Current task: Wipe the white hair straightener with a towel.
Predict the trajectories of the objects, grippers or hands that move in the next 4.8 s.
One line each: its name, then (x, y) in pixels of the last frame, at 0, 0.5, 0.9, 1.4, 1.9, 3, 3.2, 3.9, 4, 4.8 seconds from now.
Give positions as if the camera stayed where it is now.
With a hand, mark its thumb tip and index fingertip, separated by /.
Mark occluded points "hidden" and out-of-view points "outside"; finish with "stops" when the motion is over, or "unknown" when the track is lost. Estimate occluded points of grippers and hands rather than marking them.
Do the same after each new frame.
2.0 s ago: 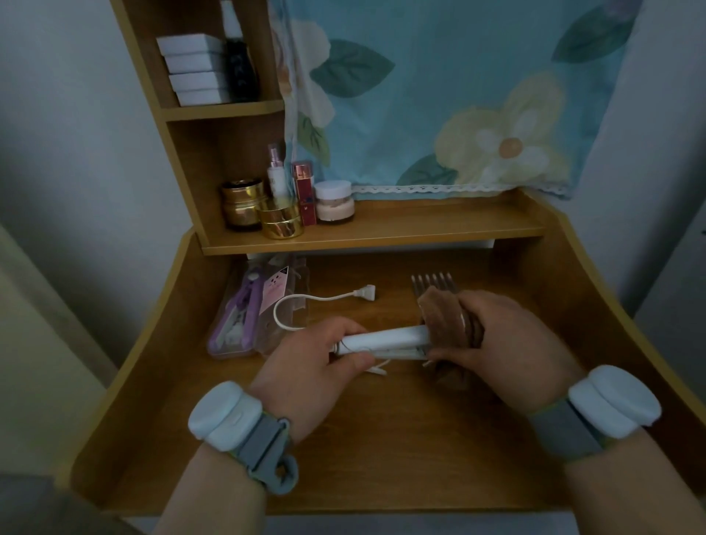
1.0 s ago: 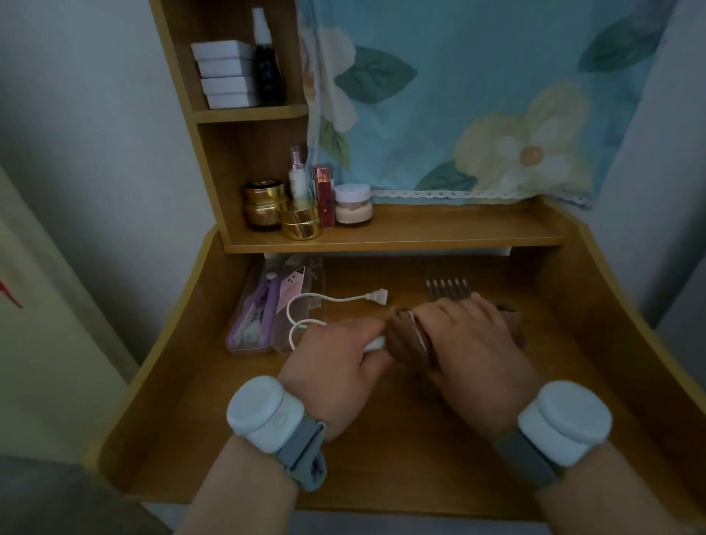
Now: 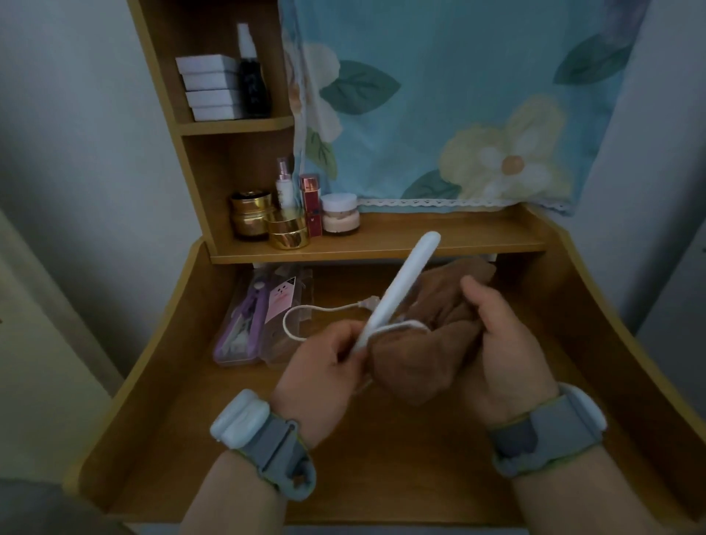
white hair straightener: (392, 298) (403, 317) (399, 310) (412, 318) (410, 304) (395, 276) (386, 277) (393, 324) (395, 329) (399, 342)
brown towel: (428, 336) (415, 371) (438, 337) (461, 353) (440, 344) (410, 332) (404, 338) (466, 352) (453, 356) (429, 355)
left hand: (376, 342)/(388, 333) (379, 355)/(386, 340) (393, 362)/(392, 351) (384, 346)/(389, 334) (399, 354)/(398, 336) (379, 339)/(389, 329) (373, 343)/(380, 330) (373, 355)/(370, 335) (375, 357)/(372, 336) (380, 359)/(379, 344)
right hand: (463, 280)/(425, 279) (420, 300)/(429, 293) (435, 276)/(452, 244) (495, 259)/(469, 294) (457, 251)/(465, 272) (380, 311)/(414, 271) (378, 309)/(403, 276) (451, 314)/(457, 305) (427, 332)/(440, 327) (413, 343)/(418, 334)

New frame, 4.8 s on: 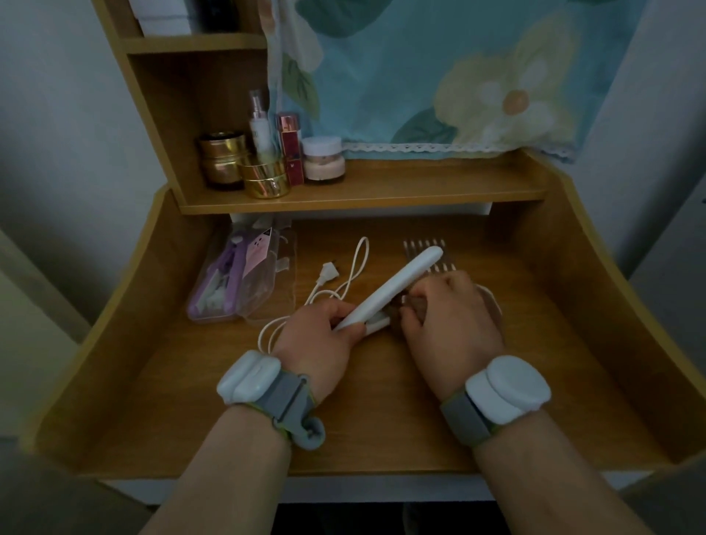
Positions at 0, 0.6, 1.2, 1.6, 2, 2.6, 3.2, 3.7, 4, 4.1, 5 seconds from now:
brown towel: (417, 309) (479, 312) (484, 312) (485, 314) (488, 317) (542, 317) (512, 315) (514, 317) (545, 323) (535, 324) (501, 320)
left hand: (365, 313)/(365, 299) (366, 319)/(359, 301) (368, 320)/(354, 295) (366, 319)/(349, 293) (364, 318)/(348, 293) (366, 319)/(364, 300) (366, 324)/(364, 305) (369, 325)/(365, 306) (369, 321)/(364, 303) (369, 323)/(364, 304) (366, 303)/(365, 310)
right hand: (400, 297)/(405, 288) (390, 305)/(390, 295) (382, 314)/(377, 302) (378, 327)/(368, 304) (377, 325)/(381, 305) (447, 298)/(438, 284) (405, 324)/(382, 296) (398, 322)/(386, 302) (434, 312)/(439, 293) (430, 317)/(419, 289) (388, 313)/(378, 308)

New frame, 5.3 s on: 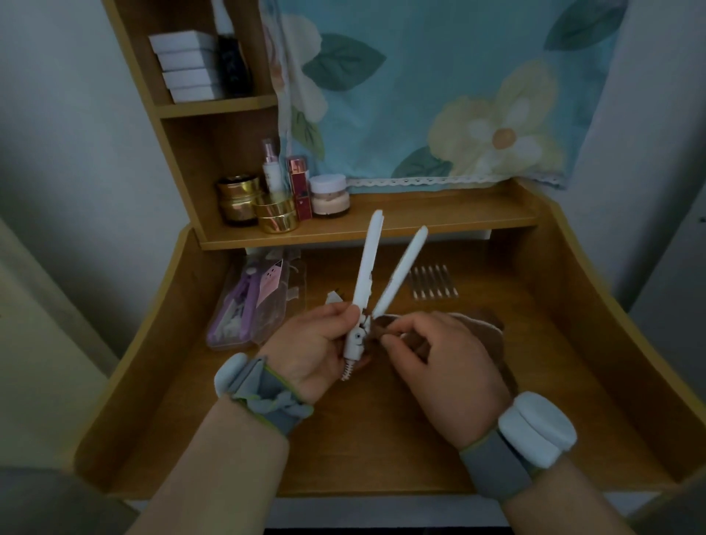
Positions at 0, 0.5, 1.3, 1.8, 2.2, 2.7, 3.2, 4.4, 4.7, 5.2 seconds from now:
white hair straightener: (375, 281) (360, 270) (357, 269) (357, 267) (358, 242) (339, 295) (348, 311) (373, 325) (381, 331) (393, 333)
brown towel: (485, 336) (463, 327) (455, 323) (455, 322) (418, 319) (421, 346) (405, 323) (452, 358) (447, 363) (457, 360)
left hand: (365, 310)/(378, 311) (357, 299)/(366, 295) (354, 294)/(366, 294) (348, 293)/(365, 288) (364, 292)/(382, 274) (326, 297)/(335, 298) (330, 316)/(338, 303) (338, 349)/(350, 334) (288, 298)/(355, 329) (337, 331)/(362, 347)
right hand: (378, 334)/(378, 327) (362, 335)/(358, 332) (361, 337)/(355, 333) (357, 339)/(359, 339) (373, 309)/(377, 288) (397, 288)/(420, 288) (394, 328)/(382, 297) (358, 351)/(335, 329) (345, 380)/(314, 361) (369, 378)/(331, 370)

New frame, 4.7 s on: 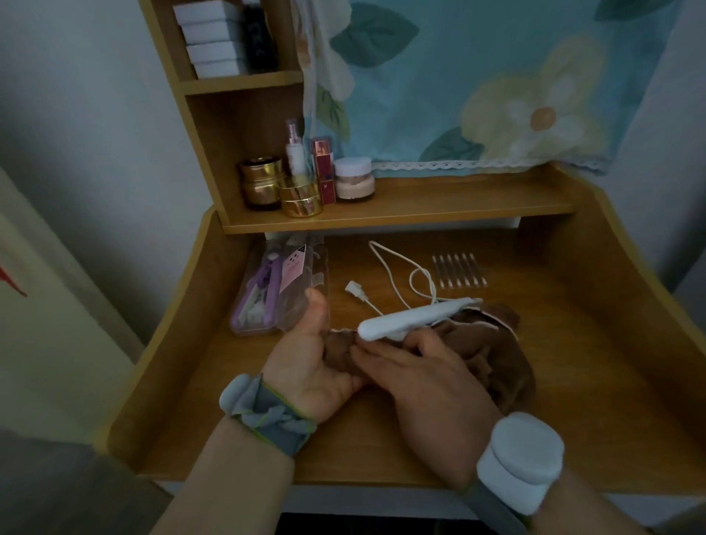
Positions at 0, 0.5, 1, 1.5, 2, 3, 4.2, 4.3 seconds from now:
white hair straightener: (414, 320) (426, 322) (411, 322) (408, 319) (411, 322) (409, 320) (399, 298) (385, 296)
brown towel: (488, 355) (499, 352) (486, 308) (459, 321) (459, 317) (530, 336) (529, 313) (426, 265)
left hand: (318, 284)/(386, 317) (369, 319)/(393, 336) (372, 343)/(382, 333) (393, 347)/(396, 337) (395, 349)/(399, 333) (400, 354)/(394, 335) (362, 313)/(357, 296) (376, 310)/(380, 303)
right hand: (380, 370)/(345, 349) (405, 369)/(362, 358) (473, 309)/(478, 285) (450, 315)/(454, 309) (445, 310)/(456, 313) (411, 331)/(399, 316) (530, 248)/(527, 215) (396, 322)/(392, 227)

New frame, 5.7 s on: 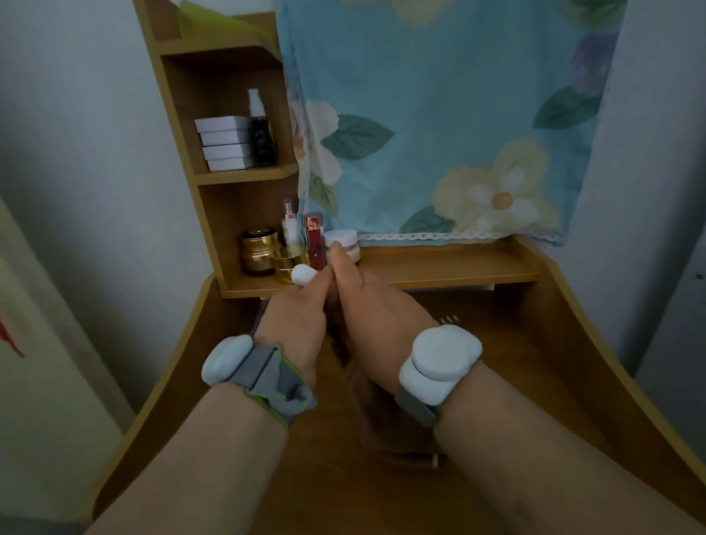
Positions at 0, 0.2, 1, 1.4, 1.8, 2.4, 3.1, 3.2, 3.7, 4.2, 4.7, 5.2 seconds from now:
white hair straightener: hidden (304, 270) (327, 305) (313, 312) (309, 293) (293, 249) (297, 236) (299, 237) (275, 266) (298, 244) (275, 294) (277, 293)
brown towel: (381, 408) (382, 408) (395, 408) (401, 409) (396, 403) (381, 365) (370, 380) (375, 378) (401, 401) (384, 390) (434, 351) (397, 392)
right hand: (334, 315)/(327, 234) (341, 309)/(339, 267) (353, 347)/(361, 297) (386, 359)/(382, 318) (399, 342)/(393, 339) (366, 320)/(373, 255) (385, 279)/(366, 284) (378, 289)/(360, 284) (398, 331)/(389, 320) (371, 301)/(354, 301) (464, 286)/(451, 266) (373, 333)/(365, 322)

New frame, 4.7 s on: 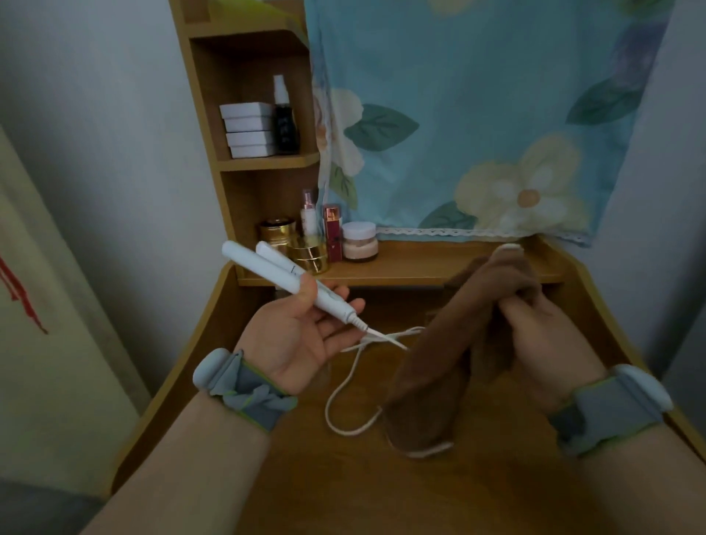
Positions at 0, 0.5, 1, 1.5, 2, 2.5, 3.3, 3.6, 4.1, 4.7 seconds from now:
white hair straightener: (293, 281) (296, 281) (350, 341) (368, 325) (344, 320) (344, 314) (350, 311) (354, 312) (359, 313) (352, 314)
brown towel: (452, 347) (414, 386) (445, 426) (423, 424) (415, 439) (450, 433) (504, 431) (461, 462) (443, 435) (471, 406)
left hand: (318, 270)/(342, 283) (319, 258)/(347, 270) (347, 319)/(372, 338) (378, 330)/(403, 350) (332, 335)/(334, 337) (321, 313)/(344, 320) (315, 323)/(330, 322) (323, 319)/(322, 316) (335, 329)/(341, 323) (311, 314)/(325, 314)
right hand: (488, 282)/(474, 262) (392, 325)/(384, 314) (445, 386)/(419, 372) (407, 368)/(408, 372) (410, 381)/(392, 384) (454, 373)/(436, 357) (474, 353)/(460, 330) (412, 410)/(401, 366) (401, 371)/(390, 329) (459, 335)/(455, 318)

